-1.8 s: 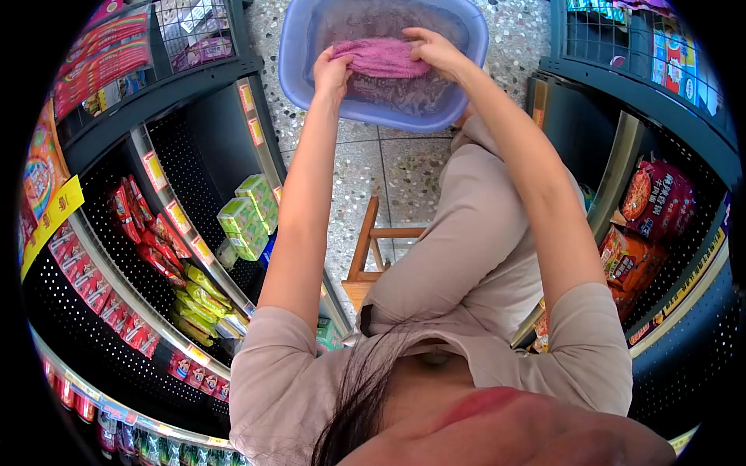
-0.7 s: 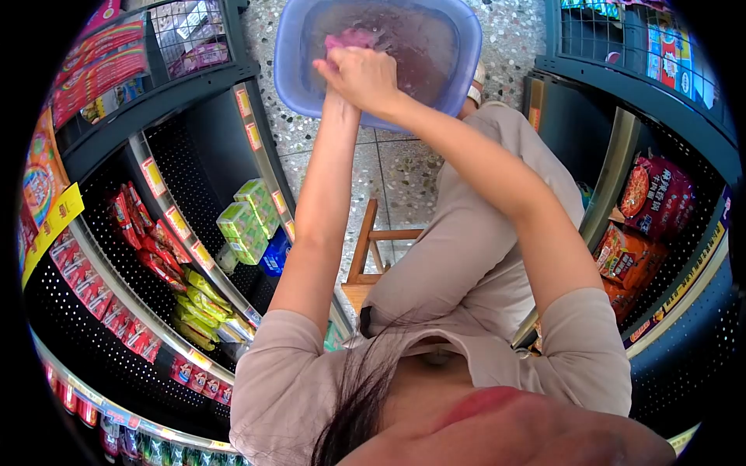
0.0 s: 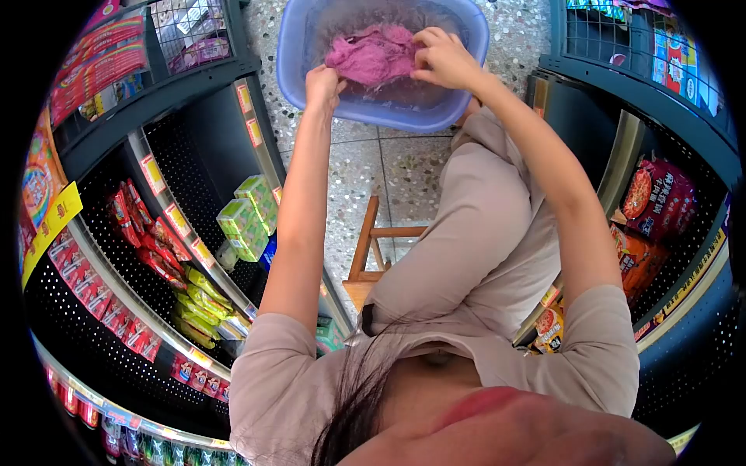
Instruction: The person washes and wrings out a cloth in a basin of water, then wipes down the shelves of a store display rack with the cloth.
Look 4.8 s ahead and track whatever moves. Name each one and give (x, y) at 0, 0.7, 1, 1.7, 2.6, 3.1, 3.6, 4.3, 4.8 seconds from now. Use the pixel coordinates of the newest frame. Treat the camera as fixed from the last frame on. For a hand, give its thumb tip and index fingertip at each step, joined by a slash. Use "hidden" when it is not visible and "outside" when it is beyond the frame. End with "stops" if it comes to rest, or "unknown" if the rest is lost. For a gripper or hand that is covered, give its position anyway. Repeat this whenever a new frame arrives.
pink cleaning cloth: (373, 56) (370, 51) (362, 39) (372, 51) (370, 57) (374, 68) (375, 64) (368, 71) (364, 76)
left hand: (341, 63)/(344, 59) (357, 36)/(381, 37) (348, 35)/(367, 36) (323, 55)/(336, 52) (344, 57)/(358, 47) (369, 59)/(387, 48) (398, 66)/(393, 69) (388, 70)/(381, 68) (388, 83)/(383, 82)
right hand: (415, 67)/(411, 44) (347, 84)/(340, 69) (329, 67)/(342, 61) (402, 55)/(407, 34) (375, 23)/(364, 27) (344, 48)/(339, 46) (344, 51)/(342, 54) (348, 41)/(354, 45) (340, 45)/(349, 58)

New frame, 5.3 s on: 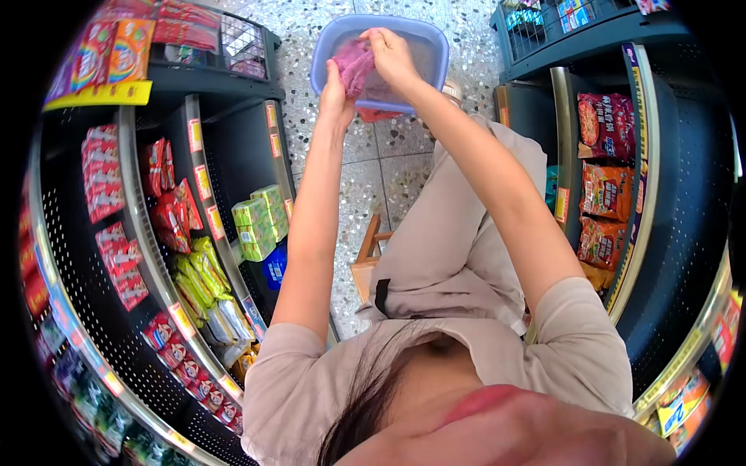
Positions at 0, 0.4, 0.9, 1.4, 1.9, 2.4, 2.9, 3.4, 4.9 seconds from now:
pink cleaning cloth: (353, 65) (299, 136) (349, 167) (422, 201) (603, 284) (618, 304) (625, 277) (644, 212) (650, 222)
left hand: (328, 60)/(352, 53) (266, 124)/(288, 110) (255, 171)/(284, 142) (359, 177)/(425, 169) (627, 274)/(627, 271) (638, 277)/(638, 261) (631, 266)/(637, 254) (644, 227)/(646, 216) (651, 230)/(653, 222)
right hand: (372, 30)/(363, 38) (328, 162)/(332, 141) (430, 160)/(404, 145) (496, 187)/(462, 160) (624, 288)/(617, 262) (631, 318)/(638, 306) (640, 282)/(644, 279) (646, 257)/(646, 255) (644, 258)/(641, 260)

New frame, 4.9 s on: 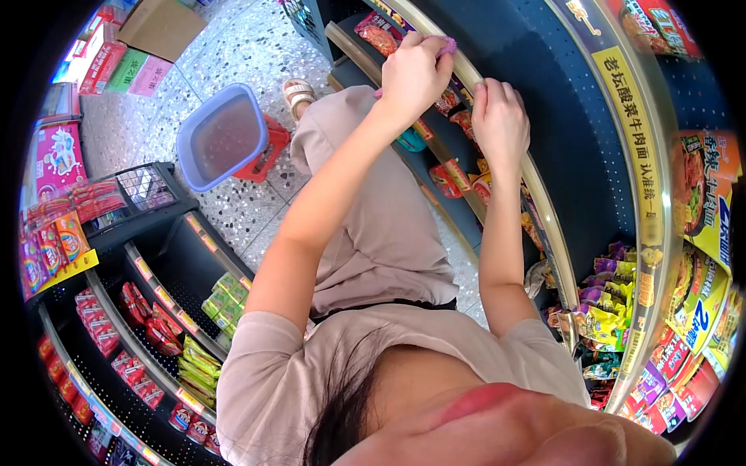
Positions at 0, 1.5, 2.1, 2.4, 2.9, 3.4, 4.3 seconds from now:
pink cleaning cloth: (441, 49) (453, 61) (424, 35) (409, 23) (420, 27) (328, 41) (429, 33)
left hand: (448, 53)/(447, 45) (457, 67)/(455, 58) outside (412, 26)/(408, 21) (421, 29)/(418, 24) outside (418, 46)/(426, 31)

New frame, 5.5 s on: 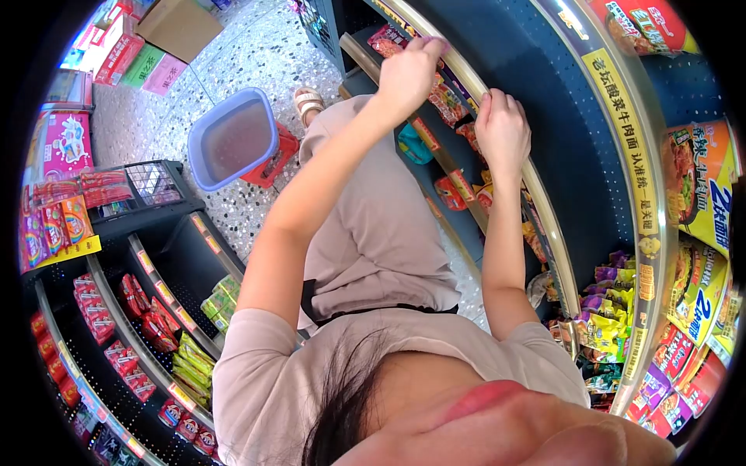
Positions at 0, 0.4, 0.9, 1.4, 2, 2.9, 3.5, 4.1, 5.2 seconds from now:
pink cleaning cloth: (438, 50) (431, 66) (390, 24) (398, 30) (406, 130) (461, 38) (433, 51) (407, 26) (438, 55)
left hand: (432, 62)/(440, 45) (431, 62)/(425, 50) (389, 14)/(384, 8) (402, 30)/(396, 22) (399, 90)/(415, 83) (384, 54)/(399, 50) (365, 14)/(386, 16) (383, 16)/(385, 16) (390, 28)/(395, 24)
right hand: (487, 95)/(493, 103) (487, 94)/(492, 99) (486, 91)/(491, 94) (484, 91)/(491, 90) (419, 133)/(435, 101) outside (419, 27)/(408, 16) outside (418, 22)/(405, 12)

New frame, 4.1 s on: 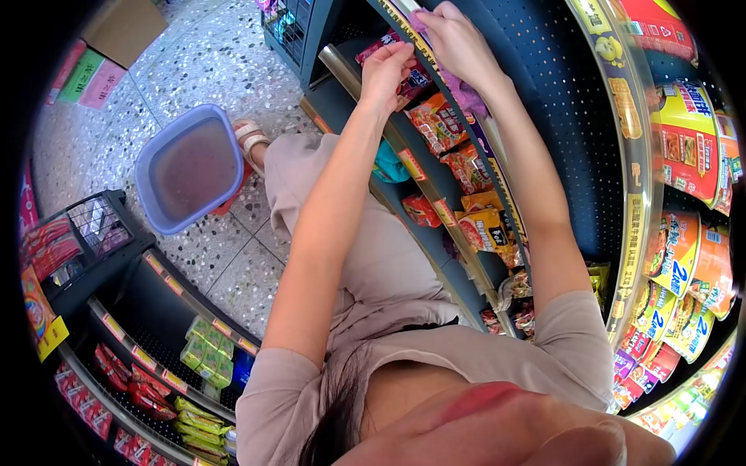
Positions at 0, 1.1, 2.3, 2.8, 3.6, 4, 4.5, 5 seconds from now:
pink cleaning cloth: (452, 77) (477, 116) (438, 62) (473, 110) (427, 46) (410, 26) (405, 16) (442, 63)
left hand: (410, 47)/(410, 46) (421, 67)/(421, 59) (422, 66)/(420, 59) (426, 70)/(422, 59) stops
right hand: (427, 30)/(422, 20) (464, 74)/(451, 57) (417, 14)/(410, 10) (458, 67)/(444, 54) outside outside outside (420, 16)/(409, 6)

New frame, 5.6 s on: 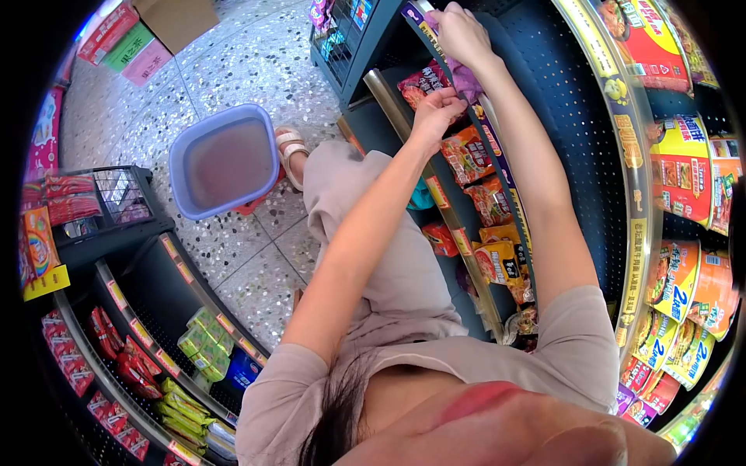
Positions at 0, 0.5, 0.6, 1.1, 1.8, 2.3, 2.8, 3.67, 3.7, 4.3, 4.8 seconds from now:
pink cleaning cloth: (459, 70) (450, 51) (455, 57) (466, 75) (446, 48) (469, 87) (497, 150) (475, 212) (475, 213) (483, 211) (499, 157)
left hand: (463, 104)/(460, 93) (464, 103)/(459, 93) (464, 103)/(460, 93) (465, 103)/(461, 95) (464, 104)/(460, 93) (460, 107)/(460, 93) (455, 112)/(456, 99) (488, 181)/(499, 171) (489, 184)/(500, 174) (487, 186)/(492, 182) (515, 180)/(521, 169)
right hand: (434, 25)/(436, 25) (425, 13)/(421, 8) (429, 17)/(427, 13) (442, 28)/(435, 18) (431, 10)/(422, 4) (461, 45)/(448, 33) (494, 111)/(484, 94) (506, 196)/(500, 176) (505, 195)/(499, 176) (509, 197)/(513, 186) (552, 191)/(560, 185)

